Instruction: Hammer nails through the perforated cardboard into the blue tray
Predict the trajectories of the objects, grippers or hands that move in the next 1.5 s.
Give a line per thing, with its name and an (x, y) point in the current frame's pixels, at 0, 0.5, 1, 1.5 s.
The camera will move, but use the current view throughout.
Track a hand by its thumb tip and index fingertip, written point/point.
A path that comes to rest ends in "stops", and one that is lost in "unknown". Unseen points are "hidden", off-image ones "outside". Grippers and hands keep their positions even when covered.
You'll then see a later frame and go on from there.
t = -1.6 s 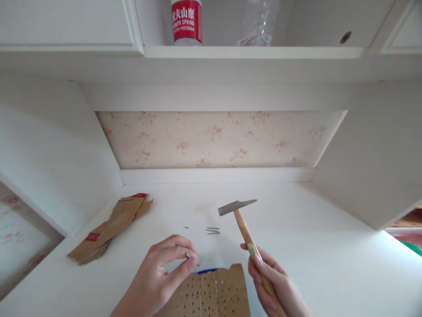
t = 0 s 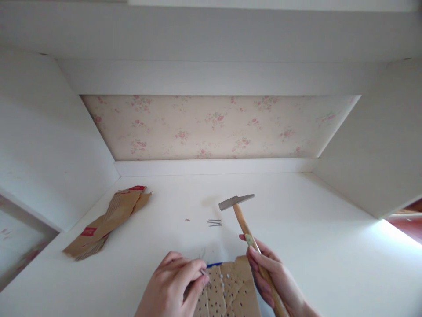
left hand: (203, 273)/(208, 277) (195, 270)/(208, 266) (206, 272)/(218, 259) (207, 272)/(220, 259)

